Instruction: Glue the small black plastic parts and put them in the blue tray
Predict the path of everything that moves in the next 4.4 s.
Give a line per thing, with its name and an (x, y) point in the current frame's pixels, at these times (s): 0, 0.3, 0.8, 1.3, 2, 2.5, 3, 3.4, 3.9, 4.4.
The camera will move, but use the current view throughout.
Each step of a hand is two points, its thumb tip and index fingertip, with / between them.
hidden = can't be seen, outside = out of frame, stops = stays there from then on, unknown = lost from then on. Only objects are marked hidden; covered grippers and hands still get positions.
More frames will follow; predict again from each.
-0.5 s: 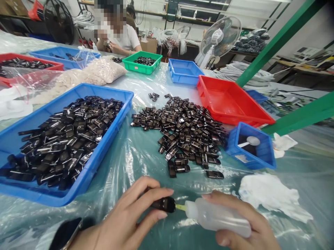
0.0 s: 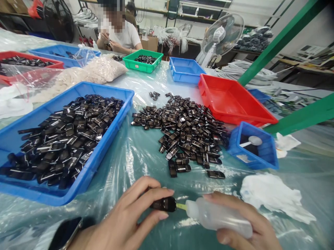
translucent glue bottle with yellow nozzle: hidden hidden (217, 181) (209, 183) (209, 183) (209, 183) (209, 183) (208, 181) (207, 180) (204, 197)
small black plastic part: (164, 204) (164, 203) (143, 162) (147, 168) (165, 198) (167, 212) hidden hidden hidden hidden
small black plastic part: hidden hidden hidden hidden hidden hidden hidden (166, 151) (155, 164) (151, 182)
left hand: (163, 210)/(174, 195) (163, 210)/(174, 197) (146, 161)/(150, 159) (149, 171)/(154, 163) (166, 200)/(177, 193) (168, 216)/(185, 213) (134, 172)/(156, 150) (167, 155)/(169, 151) (158, 165)/(164, 161) (165, 178)/(160, 186)

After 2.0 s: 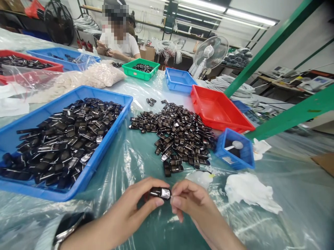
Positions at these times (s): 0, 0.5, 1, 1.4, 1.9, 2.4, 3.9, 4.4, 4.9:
translucent glue bottle with yellow nozzle: (199, 179) (199, 179) (199, 179) (198, 178) (198, 178) (195, 192) (201, 199) stops
small black plastic part: (161, 193) (163, 205) hidden hidden hidden hidden hidden hidden hidden
small black plastic part: hidden hidden hidden (161, 153) (152, 164) (148, 180) (158, 190) (157, 190) (160, 186)
left hand: (162, 195)/(171, 188) (163, 208)/(178, 204) (133, 170)/(154, 149) (163, 156)/(164, 153) (154, 164)/(160, 161) (161, 176)/(156, 184) (167, 197)/(169, 187) (166, 197)/(168, 188) (160, 192)/(170, 181)
right hand: (170, 194)/(174, 198) (172, 205)/(170, 199) (215, 199)/(225, 196) (199, 173)/(205, 162) (194, 177)/(195, 169) (192, 191)/(184, 178) (200, 198)/(189, 188) (199, 198)/(188, 190) (196, 199)/(190, 188)

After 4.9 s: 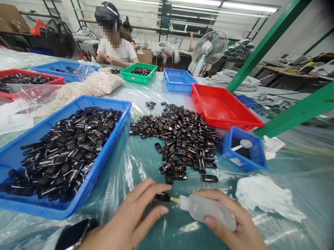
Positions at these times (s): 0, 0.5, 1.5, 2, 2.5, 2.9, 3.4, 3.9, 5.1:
translucent glue bottle with yellow nozzle: (208, 210) (211, 209) (209, 208) (200, 179) (201, 184) stops
small black plastic part: (162, 197) (164, 194) (161, 194) (154, 180) (155, 181) (151, 176) (156, 185) (166, 200) hidden
left hand: (163, 203)/(172, 191) (157, 196)/(171, 186) (156, 194)/(167, 187) (154, 183)/(160, 177) (156, 184)/(161, 178) (152, 179)/(156, 171) (158, 187)/(163, 180) (165, 201)/(172, 194) (121, 155)/(118, 132)
right hand: (202, 211)/(196, 198) (203, 212)/(196, 195) (204, 204)/(197, 196) (200, 183)/(205, 174) (198, 187)/(198, 175) (198, 198)/(202, 200) (172, 197)/(163, 197) (176, 209)/(178, 211) unknown

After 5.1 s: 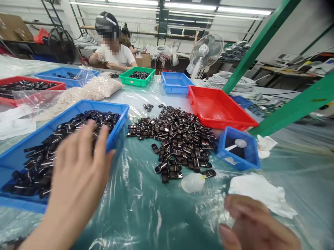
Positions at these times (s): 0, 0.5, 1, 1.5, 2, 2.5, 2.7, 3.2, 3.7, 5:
translucent glue bottle with yellow nozzle: (193, 183) (194, 182) (192, 182) (191, 183) (190, 184) (191, 210) (189, 213) (191, 214) (192, 210) (192, 208)
small black plastic part: hidden (157, 176) (144, 180) (145, 181) (145, 182) (146, 184) (147, 186) (146, 187) (148, 197) (149, 194)
left hand: (116, 154)/(114, 134) (160, 180)/(164, 165) (155, 177)/(153, 176) (148, 192)/(155, 195) (150, 188)/(159, 186) (146, 176)/(150, 182) (146, 178)/(151, 182) (153, 194)/(152, 187) (155, 203)/(154, 195) (150, 193)/(158, 188)

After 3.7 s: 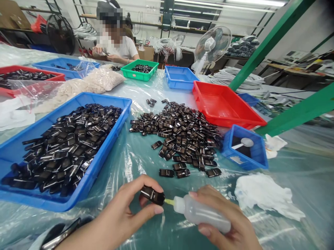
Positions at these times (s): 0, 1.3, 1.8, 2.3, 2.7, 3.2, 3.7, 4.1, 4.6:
translucent glue bottle with yellow nozzle: (202, 212) (202, 210) (203, 208) (206, 210) (206, 210) (208, 188) (201, 181) stops
small black plastic part: (152, 195) (154, 193) (156, 189) (156, 193) (157, 195) (146, 173) (147, 175) (151, 184) (160, 198)
left hand: (160, 202)/(159, 193) (156, 192)/(163, 187) (156, 188)/(166, 187) (156, 194)/(167, 186) (157, 194)/(167, 187) (147, 174)/(151, 169) (150, 176)/(151, 169) (154, 185)/(156, 178) (161, 199)/(166, 192)
right hand: (198, 221)/(189, 197) (200, 217)/(190, 193) (195, 212)/(190, 192) (199, 219)/(192, 198) (200, 219)/(192, 196) (204, 191)/(199, 171) (197, 195)/(202, 192) (164, 194)/(156, 200) (175, 190)/(173, 202)

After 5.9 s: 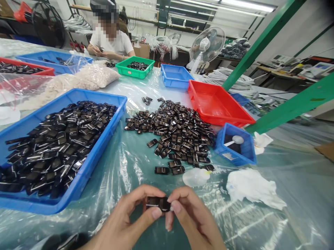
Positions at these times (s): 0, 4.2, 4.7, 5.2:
translucent glue bottle with yellow nozzle: (196, 177) (204, 200) stops
small black plastic part: (162, 170) (161, 190) (162, 193) (162, 193)
left hand: (160, 204)/(165, 198) (163, 195)/(173, 184) (162, 199)/(172, 187) (166, 198)/(173, 186)
right hand: (175, 199)/(168, 204) (199, 215)/(193, 185) (195, 211)/(192, 185) (194, 209)/(192, 185)

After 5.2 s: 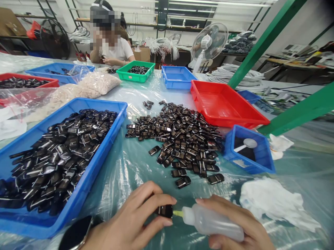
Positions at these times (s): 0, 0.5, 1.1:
translucent glue bottle with yellow nozzle: (212, 222) (214, 222) (215, 214)
small black plastic part: (165, 210) (165, 211) (168, 197)
left hand: (168, 218)/(176, 203) (169, 212)/(176, 198) (158, 200)/(176, 190)
right hand: (202, 235)/(198, 205) (205, 238)/(201, 207) (204, 220)/(201, 197)

